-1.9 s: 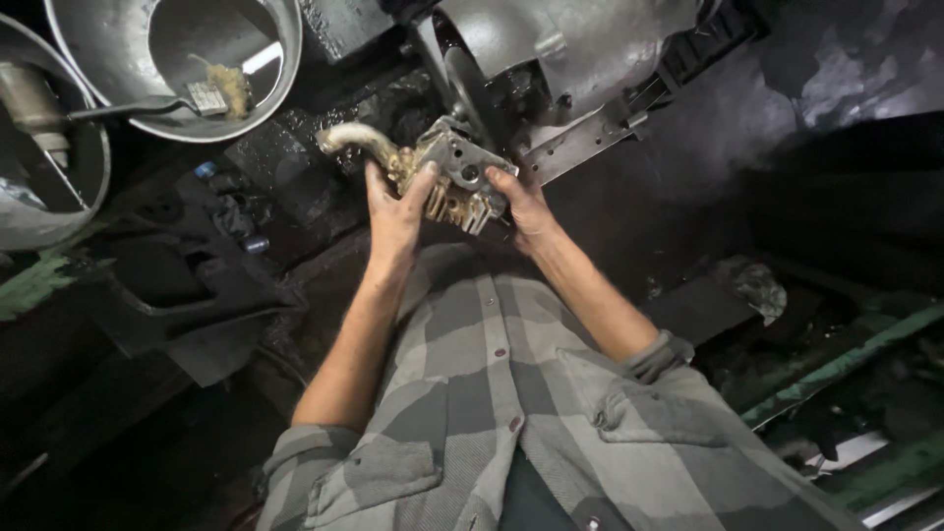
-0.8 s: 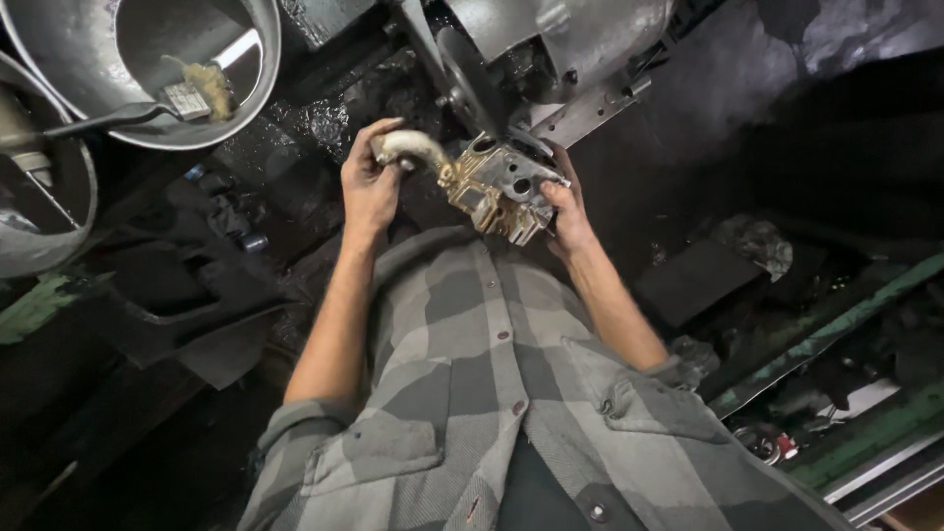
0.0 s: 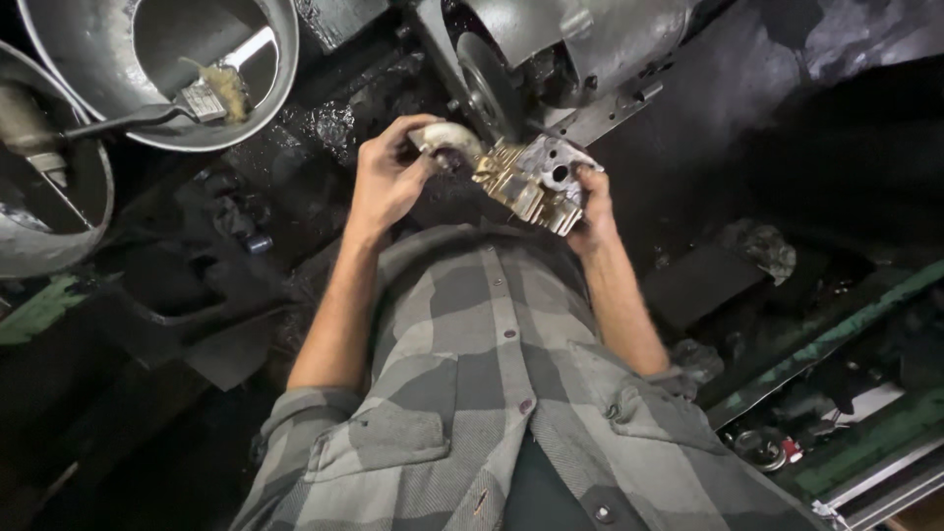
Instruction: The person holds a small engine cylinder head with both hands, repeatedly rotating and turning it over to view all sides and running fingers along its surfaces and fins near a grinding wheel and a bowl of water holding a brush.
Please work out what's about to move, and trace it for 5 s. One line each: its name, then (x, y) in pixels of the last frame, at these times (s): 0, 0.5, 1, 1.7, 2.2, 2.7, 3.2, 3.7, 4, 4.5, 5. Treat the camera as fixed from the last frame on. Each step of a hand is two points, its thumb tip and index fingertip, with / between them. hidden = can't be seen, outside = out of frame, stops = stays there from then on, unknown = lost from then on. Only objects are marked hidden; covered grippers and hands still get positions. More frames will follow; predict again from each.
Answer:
finned metal cylinder head with curved pipe: (534, 180) (577, 168) (571, 166) (540, 212) (505, 206) (473, 191) (481, 183) (512, 191) (562, 221) (544, 215) (507, 183)
left hand: (436, 159)/(438, 127) (462, 169)/(457, 122) (464, 162)/(458, 133) (442, 238)/(431, 193) (451, 253)/(454, 179) (444, 214)/(419, 179) (446, 196)/(430, 164) (478, 188)/(467, 160) (508, 233)/(508, 176) (495, 200)/(512, 160) (456, 136)/(508, 151)
right hand: (575, 159)/(544, 141) (616, 201)/(637, 106) (613, 197)/(624, 102) (589, 241)/(581, 150) (554, 237)/(554, 145) (525, 204)/(514, 120) (528, 194)/(523, 119) (555, 197)/(557, 140) (574, 269)/(641, 204) (618, 206)/(583, 182) (597, 140)/(537, 139)

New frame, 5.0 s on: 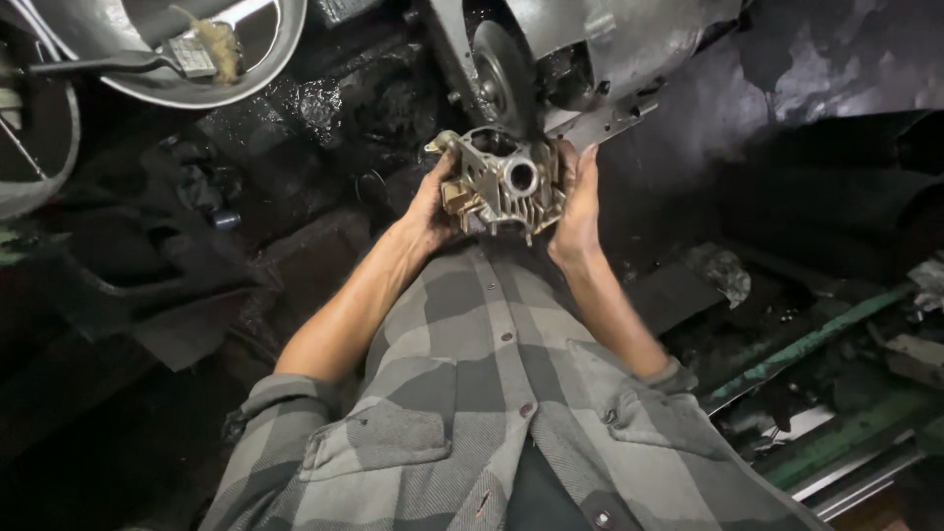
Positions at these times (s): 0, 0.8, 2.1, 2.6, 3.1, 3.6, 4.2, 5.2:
finned metal cylinder head with curved pipe: (501, 181) (486, 180) (522, 193) (524, 197) (540, 207) (519, 194) (515, 190) (514, 206)
left hand: (456, 128)/(505, 150) (462, 168)/(428, 144) (508, 180)/(497, 154) (513, 195)/(503, 154) (515, 225)/(509, 169) (502, 176)/(492, 152) (498, 167)/(493, 142) (489, 187)/(475, 154)
right hand: (594, 148)/(535, 141) (574, 134)/(497, 124) (571, 160)/(535, 154) (578, 164)/(555, 165) (602, 162)/(580, 176) (574, 161)/(552, 153) (575, 163)/(546, 164) (552, 233)/(555, 170)

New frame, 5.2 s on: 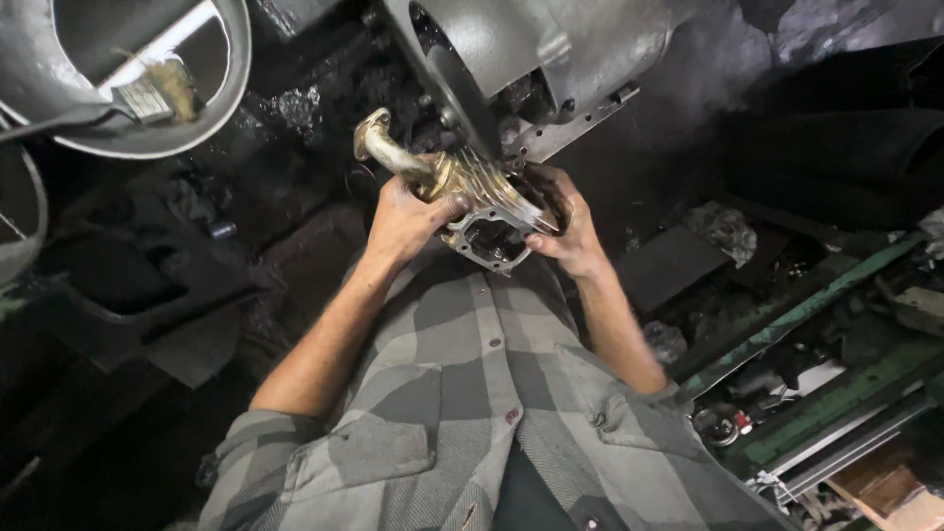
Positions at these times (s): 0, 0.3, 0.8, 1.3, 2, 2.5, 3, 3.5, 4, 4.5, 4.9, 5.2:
finned metal cylinder head with curved pipe: (491, 214) (491, 208) (491, 201) (453, 188) (507, 210) (475, 196) (447, 172) (474, 202) (452, 176) (448, 194) (470, 193) (479, 191)
left hand: (464, 198)/(447, 163) (465, 182)/(457, 161) (463, 153)/(485, 152) (415, 142)/(445, 157) (463, 196)/(464, 147) (421, 154)/(466, 139) (388, 123)/(444, 113) (419, 150)/(473, 137) (389, 129)/(456, 110) (407, 205)/(374, 155) (451, 213)/(413, 165) (458, 198)/(426, 152)
right hand: (530, 240)/(531, 171) (525, 229)/(528, 174) (513, 198)/(528, 167) (472, 182)/(484, 147) (556, 222)/(543, 179) (511, 209)/(505, 180) (477, 165)/(465, 139) (510, 235)/(513, 188) (477, 162)/(468, 134) (464, 235)/(491, 143) (506, 196)/(506, 129) (516, 185)/(505, 131)

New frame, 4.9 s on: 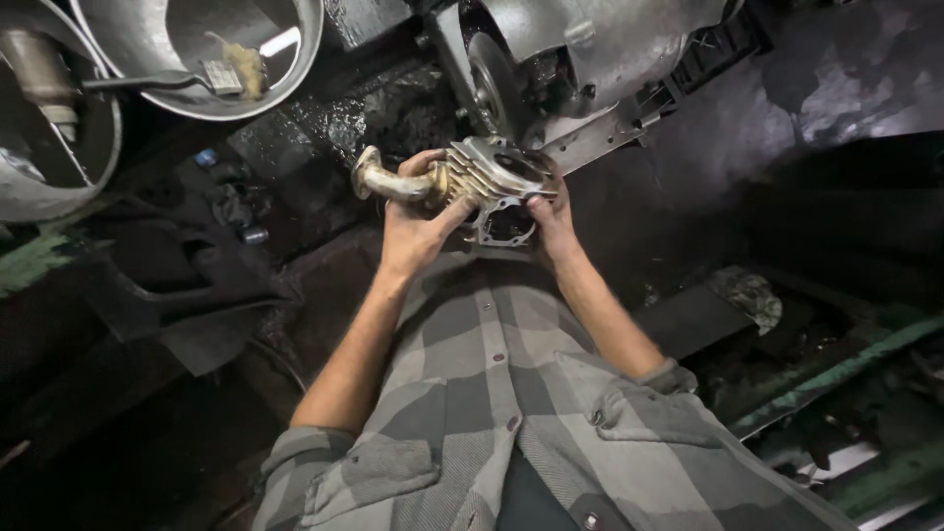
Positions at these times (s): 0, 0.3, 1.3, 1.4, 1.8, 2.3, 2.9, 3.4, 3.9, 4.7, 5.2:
finned metal cylinder head with curved pipe: (493, 189) (502, 187) (574, 263) (556, 257) (536, 235) (608, 265) (563, 243) (544, 209) (536, 198) (517, 202) (518, 219)
left hand: (472, 204)/(442, 156) (481, 191)/(456, 146) (470, 240)/(519, 214) (479, 243)/(529, 214) (485, 251)/(526, 221) (555, 292)/(582, 229) (532, 261)/(547, 244) (528, 198)/(537, 222) (521, 173)/(543, 193) (497, 196)/(513, 193) (491, 226)/(507, 205)
right hand: (526, 191)/(533, 137) (537, 179)/(532, 137) (599, 329)/(643, 184) (573, 323)/(626, 185) (539, 282)/(648, 200) (622, 299)/(619, 246) (602, 284)/(653, 231) (593, 187)/(590, 159) (590, 172)/(585, 152) (558, 177)/(563, 157) (572, 241)/(587, 169)

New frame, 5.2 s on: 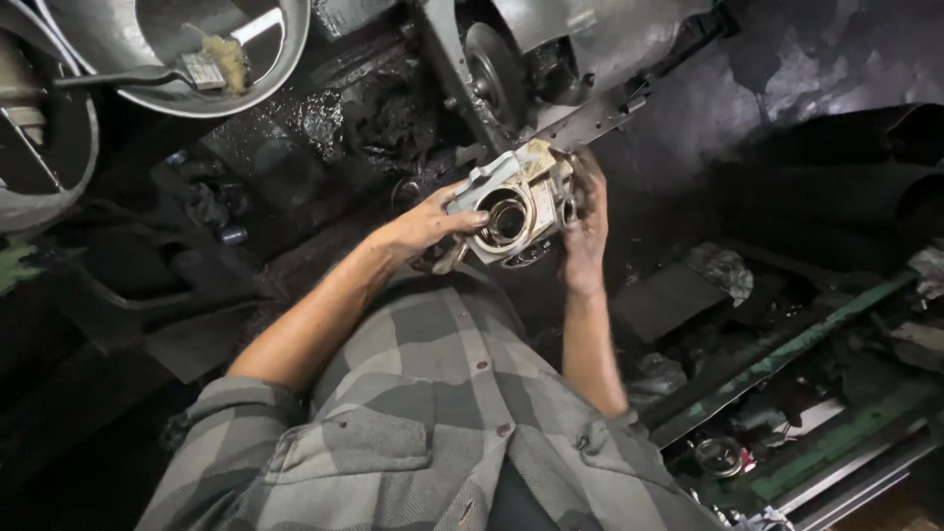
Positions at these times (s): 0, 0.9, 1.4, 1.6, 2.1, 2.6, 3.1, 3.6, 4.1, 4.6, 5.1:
finned metal cylinder head with curved pipe: (513, 207) (538, 186) (560, 182) (561, 186) (554, 179) (538, 183) (527, 252) (522, 209) (522, 172) (502, 173) (532, 180)
left hand: (486, 215)/(499, 194) (517, 164)/(514, 161) (531, 159)/(535, 156) (532, 170)/(534, 165) (529, 158)/(534, 157) (514, 171)/(514, 164) (496, 259)/(509, 172) (507, 192)/(517, 163) (485, 121)/(537, 132) (482, 114)/(512, 123) (504, 122)/(541, 133)
right hand: (570, 227)/(580, 155) (580, 162)/(572, 147) (601, 165)/(598, 140) (607, 175)/(597, 150) (590, 161)/(580, 140) (569, 157)/(550, 141) (540, 214)/(515, 200) (538, 253)/(566, 202) (538, 203)/(549, 160) (526, 214)/(556, 181) (538, 224)/(582, 190)

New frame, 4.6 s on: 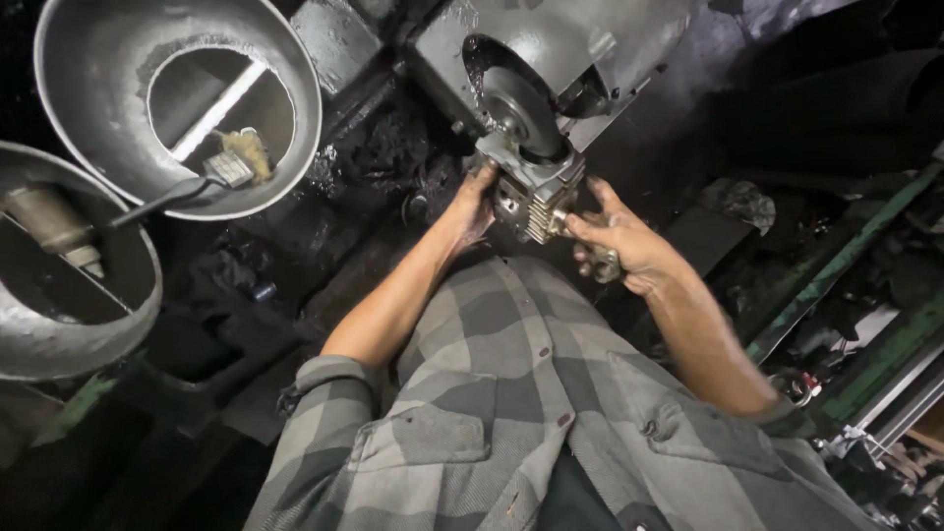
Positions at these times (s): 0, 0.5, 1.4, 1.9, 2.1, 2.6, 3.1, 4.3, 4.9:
finned metal cylinder head with curved pipe: (531, 186) (563, 186) (509, 199) (495, 215) (508, 212) (516, 203) (502, 183) (540, 203) (523, 197)
left hand: (502, 137)/(528, 135) (525, 140)/(558, 138) (474, 175)/(479, 146) (497, 262)/(451, 195) (506, 265)/(470, 185) (521, 249)/(482, 179) (509, 219)/(466, 165) (547, 246)/(504, 186) (526, 201)/(493, 170)
right hand: (567, 221)/(582, 177) (582, 228)/(610, 181) (548, 257)/(554, 191) (507, 259)/(530, 185) (527, 249)/(540, 183) (539, 228)/(543, 170) (518, 197)/(513, 156) (566, 217)/(558, 169) (541, 195)/(537, 176)

